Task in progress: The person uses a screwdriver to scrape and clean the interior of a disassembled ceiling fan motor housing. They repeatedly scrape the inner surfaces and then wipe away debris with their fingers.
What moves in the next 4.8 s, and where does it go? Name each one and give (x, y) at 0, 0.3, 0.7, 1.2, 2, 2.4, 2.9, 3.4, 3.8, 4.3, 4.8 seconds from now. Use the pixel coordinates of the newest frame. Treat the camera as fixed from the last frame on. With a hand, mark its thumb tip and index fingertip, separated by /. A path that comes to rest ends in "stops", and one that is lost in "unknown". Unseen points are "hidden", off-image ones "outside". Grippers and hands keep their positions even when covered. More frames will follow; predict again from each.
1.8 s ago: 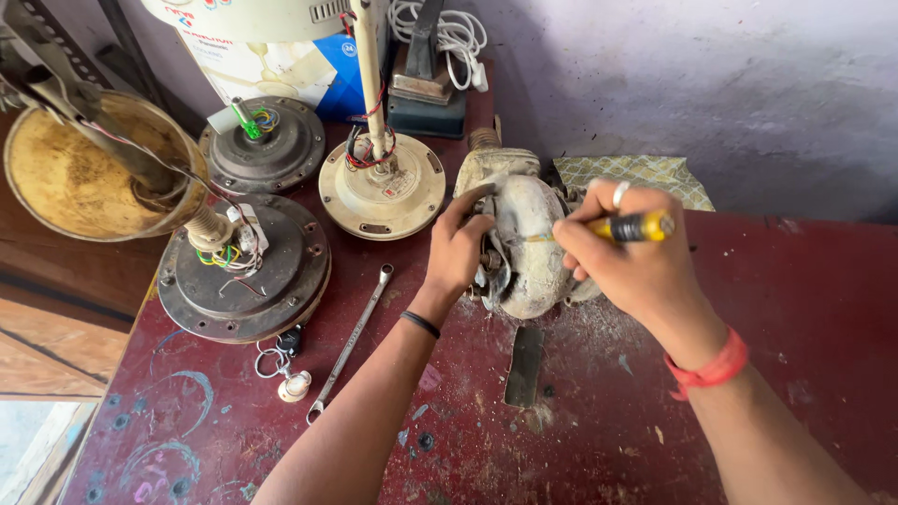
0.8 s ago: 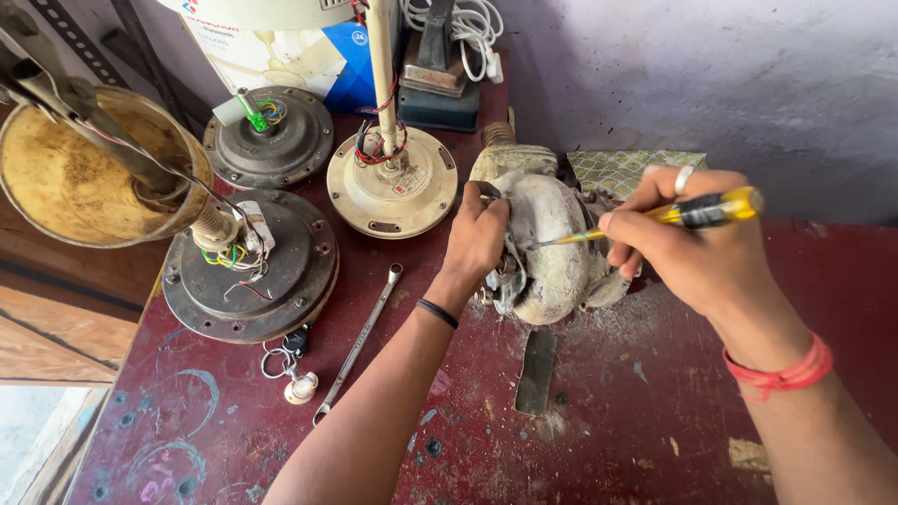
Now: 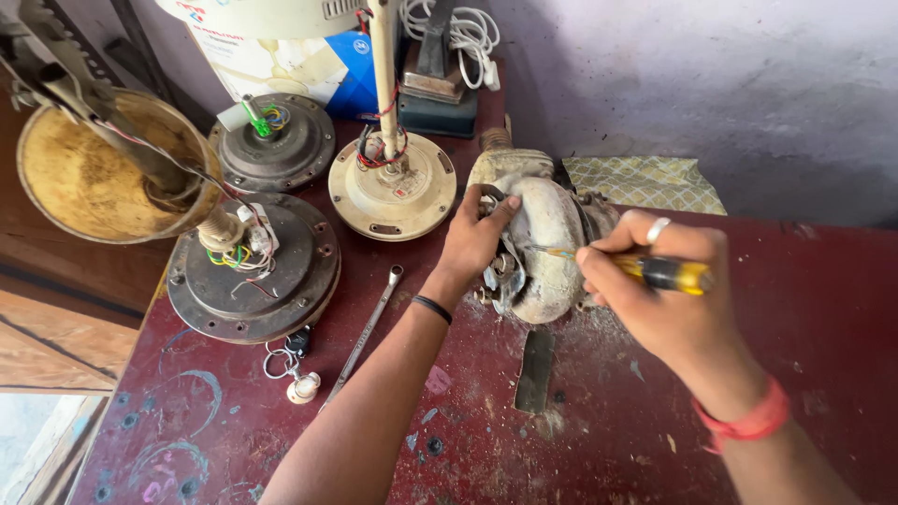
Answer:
yellow and black screwdriver: (627, 265) (616, 267) (615, 298) (595, 298) (575, 309) (552, 316) (541, 336) (538, 337) (550, 345) (531, 319) (564, 323)
right hand: (582, 246)/(589, 257) (578, 260)/(584, 272) (572, 267)/(585, 276) (553, 274)/(571, 283) (541, 291)/(558, 293) (528, 309)/(541, 308) (514, 320)/(528, 318) (515, 314)/(529, 317) (519, 316)/(530, 323) (517, 316)/(528, 320) (531, 307)/(542, 310)

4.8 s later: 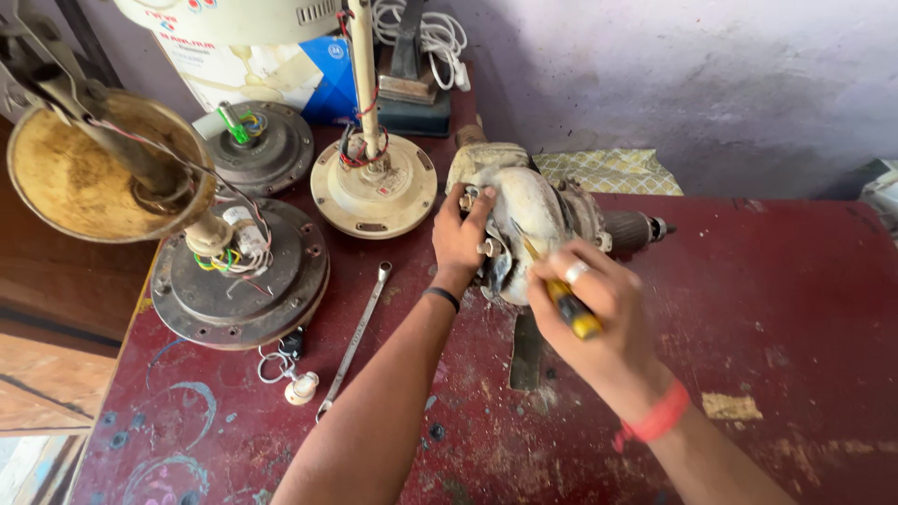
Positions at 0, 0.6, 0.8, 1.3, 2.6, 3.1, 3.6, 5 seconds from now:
yellow and black screwdriver: (556, 288) (545, 310) (535, 293) (543, 283) (573, 269) (565, 280) (551, 289) (526, 85)
right hand: (524, 276)/(534, 277) (518, 284)/(529, 289) (515, 287)/(526, 287) (520, 278)/(532, 282) (545, 253)/(553, 258) (535, 264)/(546, 276) (529, 255)/(540, 271) (509, 119)/(518, 99)

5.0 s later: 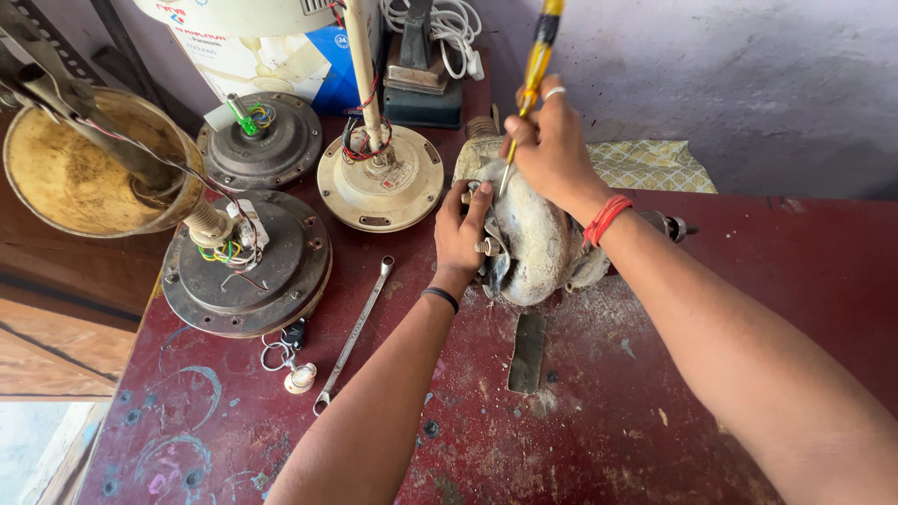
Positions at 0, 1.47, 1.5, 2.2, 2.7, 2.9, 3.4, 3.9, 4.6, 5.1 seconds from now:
yellow and black screwdriver: (533, 77) (512, 80) (510, 80) (508, 80) (518, 87) (521, 103) (559, 247) (544, 262) (676, 208) (675, 206)
right hand: (514, 114)/(525, 93) (498, 125)/(505, 122) (497, 124)/(505, 123) (495, 125)/(500, 121) (498, 135)/(502, 130) (502, 140)/(507, 134) (516, 218)/(517, 217) (505, 230)/(507, 226) (704, 225)/(699, 243) (680, 219)/(684, 227)

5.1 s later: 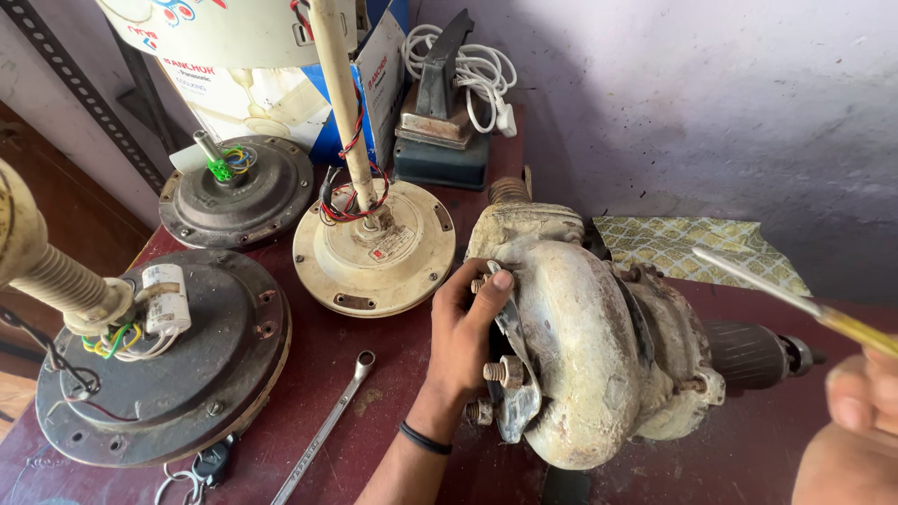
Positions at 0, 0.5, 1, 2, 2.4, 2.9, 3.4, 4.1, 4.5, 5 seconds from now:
yellow and black screwdriver: (849, 327) (833, 337) (745, 275) (770, 306) (667, 201) (620, 185) (509, 170) (594, 196) (786, 242) (688, 242)
left hand: (507, 277)/(513, 275) (510, 305)/(485, 254) (537, 361)/(522, 269) (609, 367)/(614, 332) (593, 332)/(594, 313) (575, 316)/(580, 276) (552, 291)/(541, 277) (548, 321)/(568, 295) (583, 384)/(587, 266) (561, 443)/(600, 268)
right hand: (863, 353)/(874, 370) (753, 303)/(755, 285) (628, 314)/(662, 267) (622, 321)/(661, 330) (592, 299)/(609, 266) (571, 285)/(592, 251) (577, 277)/(591, 261) (555, 300)/(587, 253) (643, 283)/(644, 273) (608, 302)/(613, 295)

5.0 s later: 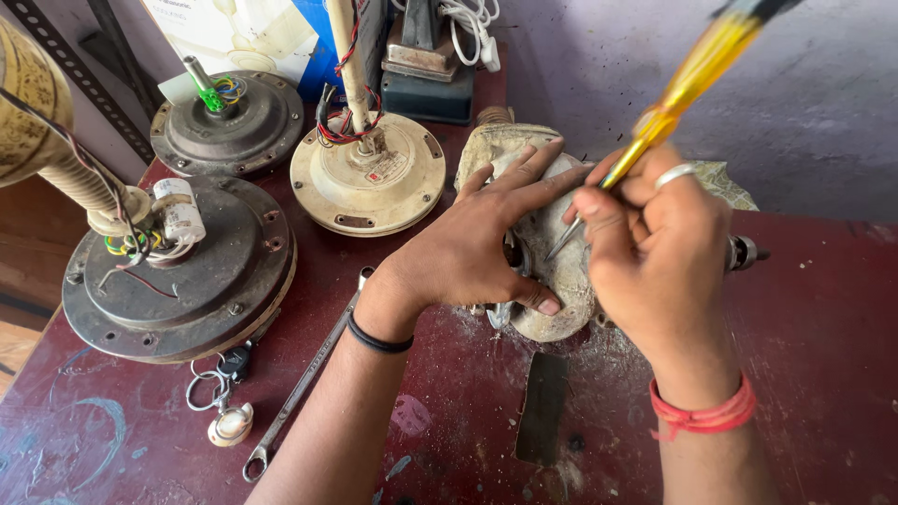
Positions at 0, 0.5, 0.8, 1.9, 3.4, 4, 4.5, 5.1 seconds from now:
yellow and black screwdriver: (658, 123) (666, 109) (654, 115) (643, 119) (628, 126) (624, 138) (666, 138) (654, 189)
left hand: (551, 321)/(585, 165) (553, 324)/(585, 166) (552, 321)/(588, 165) (561, 247)/(568, 206) (568, 246)/(550, 230) (567, 261)/(554, 234) (563, 237)/(559, 219) (565, 243)/(571, 223)
right hand: (590, 187)/(595, 180) (585, 177)/(591, 173) (580, 187)/(579, 186) (566, 189)/(573, 186) (561, 182)/(572, 178) (566, 193)/(571, 188) (578, 194)/(584, 175) (579, 215)/(587, 205)

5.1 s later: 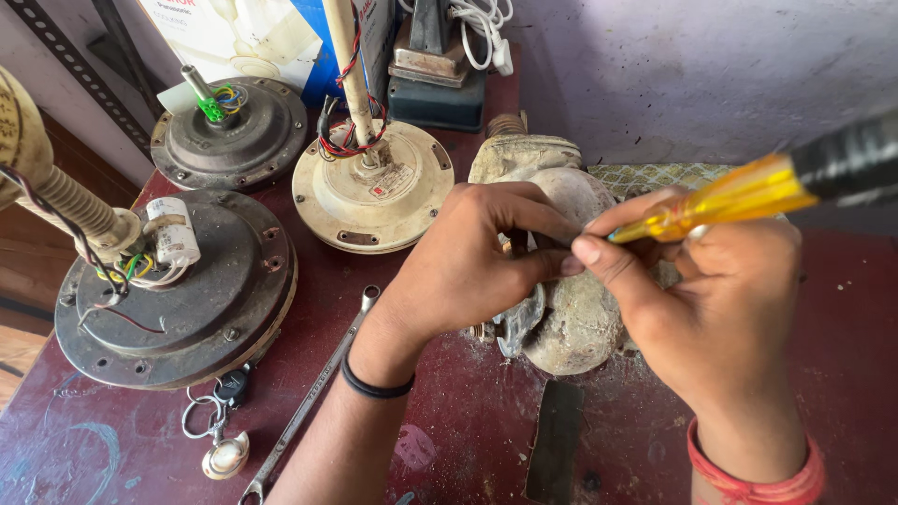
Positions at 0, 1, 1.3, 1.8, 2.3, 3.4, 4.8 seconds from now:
yellow and black screwdriver: (681, 217) (723, 300) (689, 286) (676, 282) (744, 290) (692, 324) (740, 353)
left hand: (578, 272)/(585, 250) (587, 289)/(602, 270) (573, 284)/(592, 268) (567, 276)/(589, 260) (592, 292)/(603, 269) (572, 287)/(591, 269) (533, 204)/(543, 190)
right hand: (595, 244)/(605, 234) (586, 254)/(608, 261) (601, 281)/(616, 285) (586, 269)/(602, 276) (613, 267)/(640, 282) (609, 303)/(616, 308) (621, 288)/(636, 304)

